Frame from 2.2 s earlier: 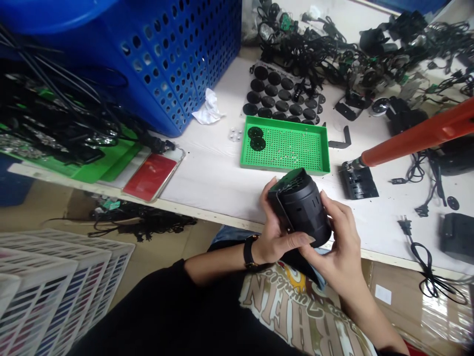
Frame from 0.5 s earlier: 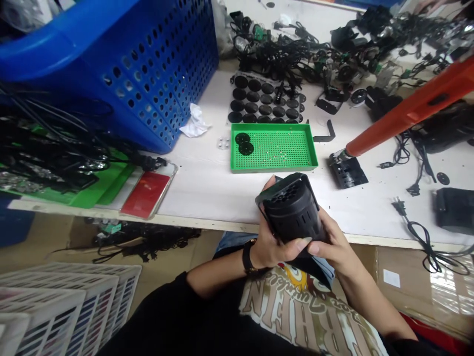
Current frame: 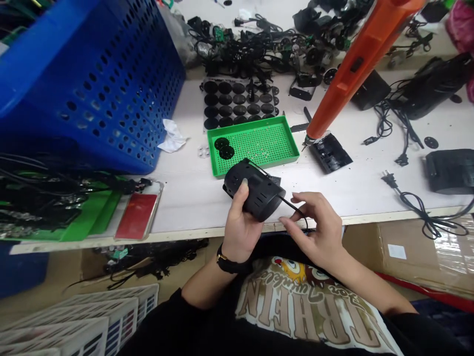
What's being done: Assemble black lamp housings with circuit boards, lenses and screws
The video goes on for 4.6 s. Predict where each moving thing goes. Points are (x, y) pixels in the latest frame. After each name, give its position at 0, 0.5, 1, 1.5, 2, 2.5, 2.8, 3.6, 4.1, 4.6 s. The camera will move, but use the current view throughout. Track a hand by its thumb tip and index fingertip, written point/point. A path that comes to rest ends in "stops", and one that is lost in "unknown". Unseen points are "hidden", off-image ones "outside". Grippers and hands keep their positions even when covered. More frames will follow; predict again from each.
assembled black lamp with power cord: (253, 190) (259, 193) (268, 205) (303, 223) (308, 205) (310, 218) (301, 203) hidden (446, 172) (441, 169)
left hand: (245, 178)/(258, 175) (253, 181)/(262, 178) (285, 217)/(275, 193) (315, 250)/(300, 206) (314, 239)/(294, 192) (306, 241)/(296, 203) (296, 210)/(283, 194) (441, 280)/(433, 245) (396, 224)/(404, 212) (402, 243)/(407, 213)
right hand: (282, 219)/(290, 198) (294, 210)/(288, 212) (293, 225)/(283, 198) (313, 231)/(290, 202) (335, 205)/(317, 164) (312, 221)/(310, 198) (334, 188)/(329, 169) unknown

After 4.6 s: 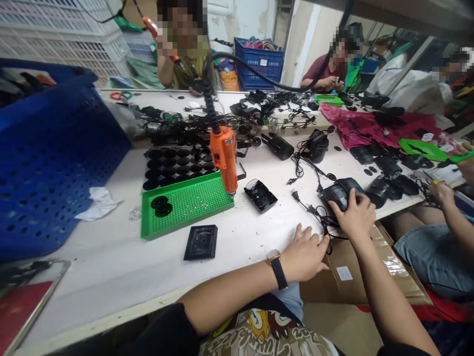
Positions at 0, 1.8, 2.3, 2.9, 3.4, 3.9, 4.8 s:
black housing half shell: (260, 196) hidden (206, 241) (192, 252) (169, 266) (145, 265) (155, 261)
black housing half with bracket: hidden hidden hidden (269, 216) (257, 216) stops
right hand: (333, 200)/(354, 189) (359, 155)/(368, 151) unknown

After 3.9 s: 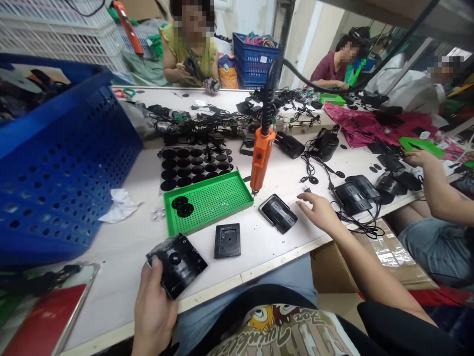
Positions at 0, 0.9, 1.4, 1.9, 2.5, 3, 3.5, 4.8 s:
black housing half shell: (176, 264) (186, 260) stops
small black disc: (313, 180) (315, 176) (317, 178) (275, 191) (191, 217) stops
left hand: (159, 253)/(166, 246) (167, 250)/(153, 244) (162, 254)/(148, 247) (152, 263)/(147, 253) (114, 296)/(124, 278) outside outside unknown
right hand: (300, 199)/(298, 197) (308, 178)/(311, 174) (312, 177)/(315, 174) unknown

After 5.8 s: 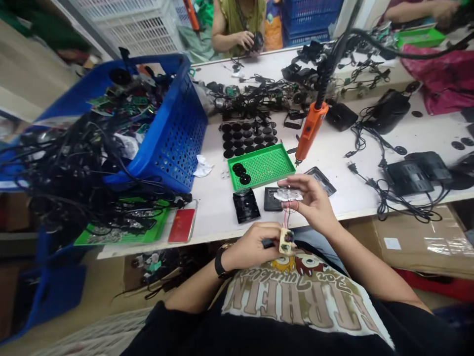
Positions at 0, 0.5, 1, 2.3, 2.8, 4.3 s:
black housing half shell: (246, 206) (246, 206) (246, 206) (278, 205) (278, 205) (279, 201)
wired circuit board and lens assembly: (287, 213) (279, 214) (291, 207) (279, 206) (275, 205) (276, 200)
left hand: (293, 252)/(288, 252) (283, 249)/(283, 246) (263, 216)/(259, 211) (267, 186)/(273, 187) (265, 186)/(276, 189) (263, 181)/(278, 182)
right hand: (283, 203)/(289, 181) (276, 212)/(278, 185) (292, 214)/(303, 194) (287, 197)/(289, 201) (280, 195)/(284, 199) (281, 192)/(284, 196)

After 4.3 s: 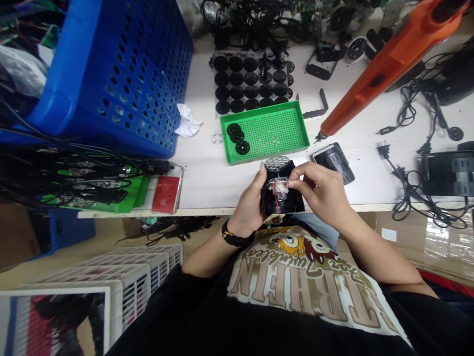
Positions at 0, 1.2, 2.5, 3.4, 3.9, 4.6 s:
black housing half shell: (282, 189) (278, 190) (277, 194) stops
wired circuit board and lens assembly: (279, 189) (281, 201) (279, 197) (280, 194) (285, 196) (287, 196)
left hand: (265, 161)/(286, 163) (286, 198)/(272, 164) (257, 172)/(272, 163) (251, 167)/(273, 164) (256, 172)/(271, 156) (258, 167)/(281, 163)
right hand: (288, 180)/(291, 186) (287, 200)/(285, 170) (284, 189)/(277, 173) (289, 187)/(295, 166) (300, 187)/(301, 193) (299, 185)/(301, 191)

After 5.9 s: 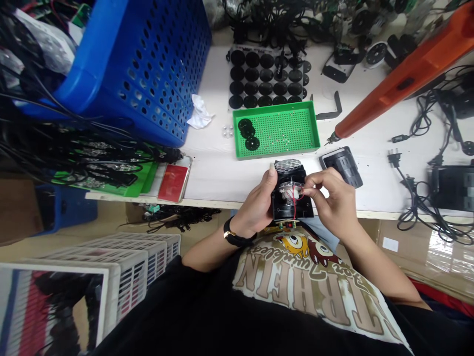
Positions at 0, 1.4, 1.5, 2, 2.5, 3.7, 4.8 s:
black housing half shell: (291, 192) (282, 189) (282, 189) (281, 190) (283, 188) (290, 191) (290, 191)
wired circuit board and lens assembly: (290, 192) (282, 190) (282, 190) (280, 190) (283, 188) (288, 191) (290, 193)
left hand: (277, 163)/(294, 165) (268, 163)/(288, 167) (267, 163)/(288, 165) (264, 162)/(286, 165) (266, 162)/(291, 164) (272, 161)/(290, 160) (297, 181)/(289, 165)
right hand: (303, 185)/(306, 193) (297, 180)/(298, 191) (296, 180)/(297, 191) (295, 177)/(297, 189) (295, 178)/(298, 189) (303, 182)/(302, 191) (329, 168)/(313, 161)

